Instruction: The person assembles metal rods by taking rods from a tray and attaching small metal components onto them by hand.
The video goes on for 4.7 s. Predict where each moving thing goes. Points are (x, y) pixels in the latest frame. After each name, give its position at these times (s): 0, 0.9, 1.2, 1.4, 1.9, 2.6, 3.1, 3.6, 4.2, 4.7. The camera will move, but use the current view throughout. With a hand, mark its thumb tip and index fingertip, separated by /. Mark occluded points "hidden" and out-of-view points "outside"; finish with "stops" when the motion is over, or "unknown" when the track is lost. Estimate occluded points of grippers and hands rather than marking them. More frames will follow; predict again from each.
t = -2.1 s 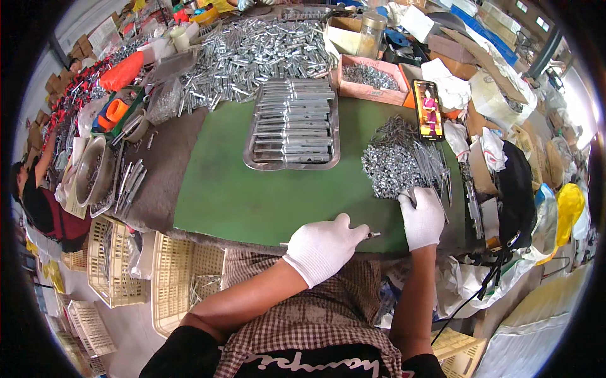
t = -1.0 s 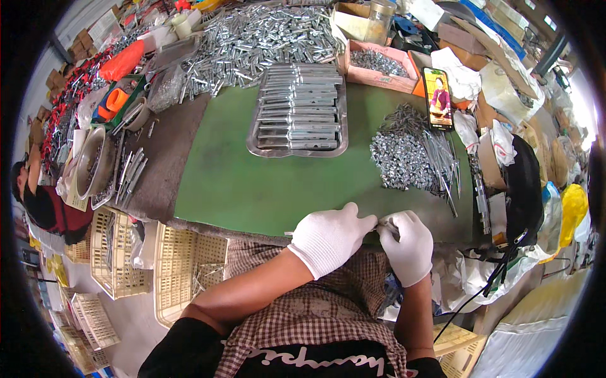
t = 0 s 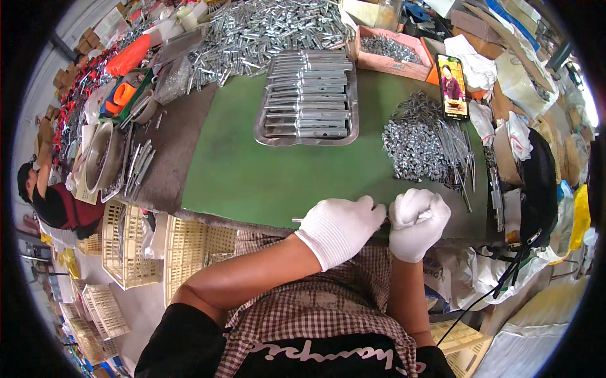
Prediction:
silver metal rod assembly: hidden hidden hidden (312, 60) (354, 193) (344, 215) (345, 223) (342, 221) (355, 225) (351, 222)
small metal hand tool: (420, 218) (406, 213) (404, 202) (402, 201) (413, 207) (413, 217) (434, 148) (418, 226) (442, 194) (425, 192)
left hand: (369, 223)/(374, 215) (228, 200)/(227, 186) (334, 70)/(331, 61) (333, 69)/(328, 61) (371, 214)/(371, 199) (364, 223)/(376, 216) (364, 225)/(373, 221) (366, 223)/(376, 216) (377, 228)/(387, 220) (373, 222)/(382, 217)
right hand: (438, 195)/(416, 222) (419, 190)/(404, 177) (399, 192)/(386, 189) (396, 193)/(382, 189) (412, 196)/(393, 188) (404, 213)/(398, 221) (431, 151)/(439, 149) (401, 223)/(404, 216) (433, 190)/(433, 183) (424, 194)/(425, 185)

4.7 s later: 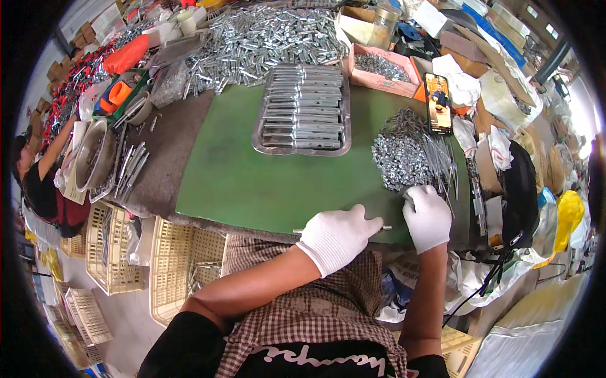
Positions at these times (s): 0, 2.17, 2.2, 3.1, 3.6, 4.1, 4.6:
silver metal rod assembly: (342, 230) (355, 229) (355, 228) hidden hidden hidden hidden
silver metal rod assembly: hidden hidden hidden hidden (322, 113) (335, 206) (335, 213)
small metal hand tool: (411, 202) (421, 225) (421, 225) (398, 217) (401, 219) stops
left hand: (362, 230)/(371, 225) (368, 229)/(365, 225) (368, 227)/(365, 226) (317, 106)/(316, 96) (333, 122)/(339, 109) (355, 221)/(368, 201) (355, 218)/(368, 212)
right hand: (410, 205)/(411, 196) (419, 208)/(412, 230) (422, 209)/(414, 231) (401, 201)/(386, 196) (407, 203)/(390, 189) (388, 215)/(379, 217) (390, 220)/(389, 214)

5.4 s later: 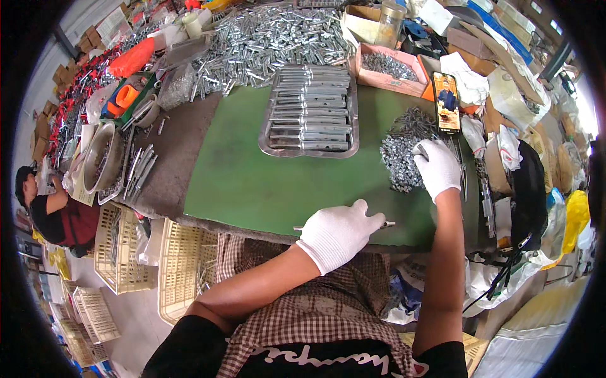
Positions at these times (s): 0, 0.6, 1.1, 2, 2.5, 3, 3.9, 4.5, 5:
silver metal rod assembly: (345, 226) (342, 228) (344, 226) (343, 227) (342, 228) (342, 226) (246, 254) hidden hidden
small metal hand tool: (422, 154) (401, 230) (419, 198) (404, 227) (400, 225) (427, 208) (414, 212) (399, 218) (402, 221)
left hand: (363, 225)/(371, 222) (365, 226)/(372, 220) (366, 226)/(371, 222) (363, 230)/(375, 222) (365, 229)/(379, 215) (366, 228)/(381, 216) (273, 250)/(271, 236) (313, 100)/(315, 87) (327, 101)/(323, 91)
right hand: (419, 156)/(420, 151) (388, 227)/(392, 219) (410, 196)/(414, 193) (389, 228)/(394, 225) (390, 226)/(398, 224) (445, 190)/(422, 214) (422, 197)/(411, 198) (403, 197)/(387, 195) (404, 202)/(388, 197)

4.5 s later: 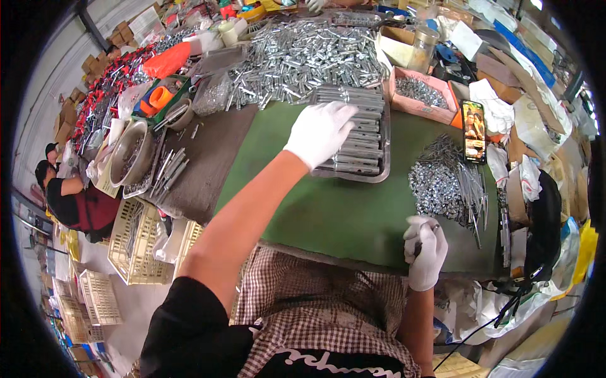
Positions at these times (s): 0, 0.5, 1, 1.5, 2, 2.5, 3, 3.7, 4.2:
silver metal rod assembly: hidden (348, 105) (370, 231) (368, 238) (366, 240) (367, 247) stops
small metal hand tool: (420, 245) (423, 247) (427, 244) (426, 247) (432, 243) (443, 187) (417, 253) (444, 225) (419, 257)
left hand: (350, 124)/(352, 111) (362, 124)/(360, 114) (390, 251)/(402, 228) (384, 255)/(401, 235) (383, 247)/(394, 244) (385, 248)/(394, 246) stops
right hand: (426, 225)/(412, 221) (427, 230)/(413, 223) (424, 239)/(410, 232) (417, 245)/(410, 247) (423, 244)/(418, 244) (441, 189)/(446, 189) (409, 252)/(414, 246) (437, 222)/(442, 218) (412, 253)/(415, 247)

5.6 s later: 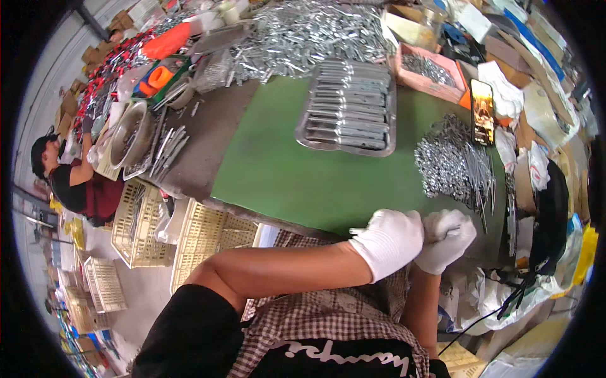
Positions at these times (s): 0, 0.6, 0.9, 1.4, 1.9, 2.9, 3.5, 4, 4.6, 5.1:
silver metal rod assembly: (390, 233) (381, 220) (378, 221) (377, 217) hidden hidden hidden hidden hidden hidden
silver metal rod assembly: hidden hidden hidden hidden hidden hidden (347, 72) (346, 74) (382, 209) (377, 214)
small metal hand tool: (449, 232) (455, 211) (451, 217) (456, 211) (433, 223) (423, 213) (423, 211) (422, 210) (439, 231) (435, 231)
left hand: (402, 232)/(397, 232) (402, 224)/(401, 218) (401, 225)/(400, 219) (402, 224)/(401, 218) (210, 222)/(208, 213) (356, 89)/(352, 80) (358, 89)/(350, 83) (359, 91)/(356, 79) (385, 221)/(393, 206) (388, 227)/(393, 215)
right hand: (460, 216)/(441, 241) (473, 197)/(452, 212) (468, 198)/(449, 213) (471, 201)/(450, 211) (441, 203)/(429, 193) (418, 207)/(413, 202) (415, 205)/(411, 201) (418, 203)/(411, 199) (422, 221)/(418, 213) (420, 222)/(415, 215)

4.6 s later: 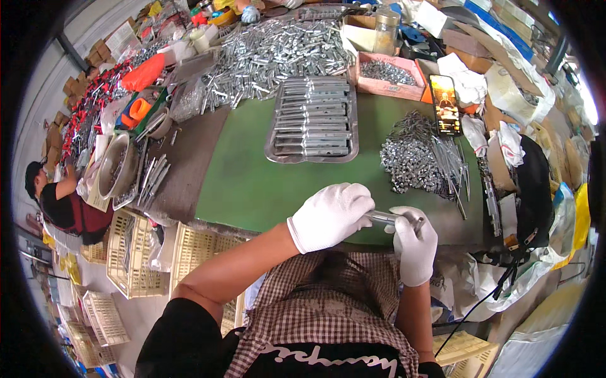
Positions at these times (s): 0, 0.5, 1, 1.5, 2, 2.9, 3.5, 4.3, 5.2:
silver metal rod assembly: (356, 213) (353, 219) (356, 211) (346, 218) (354, 221) (348, 227) (356, 231) stops
small metal hand tool: (417, 226) (413, 227) (416, 224) (411, 226) (415, 230) (416, 231) (423, 170) (416, 231) (433, 203)
left hand: (361, 224)/(366, 208) (365, 229)/(367, 217) (371, 223)/(367, 214) (363, 232)/(360, 219) (370, 232)/(364, 225) (364, 234)/(386, 226) (375, 235)/(385, 226) stops
right hand: (397, 219)/(393, 212) (396, 220)/(391, 215) (404, 217)/(393, 210) (399, 221)/(392, 226) (398, 228)/(390, 220) (406, 227)/(400, 231) (420, 168)/(417, 163) (404, 230)/(405, 224) (425, 204)/(429, 200)

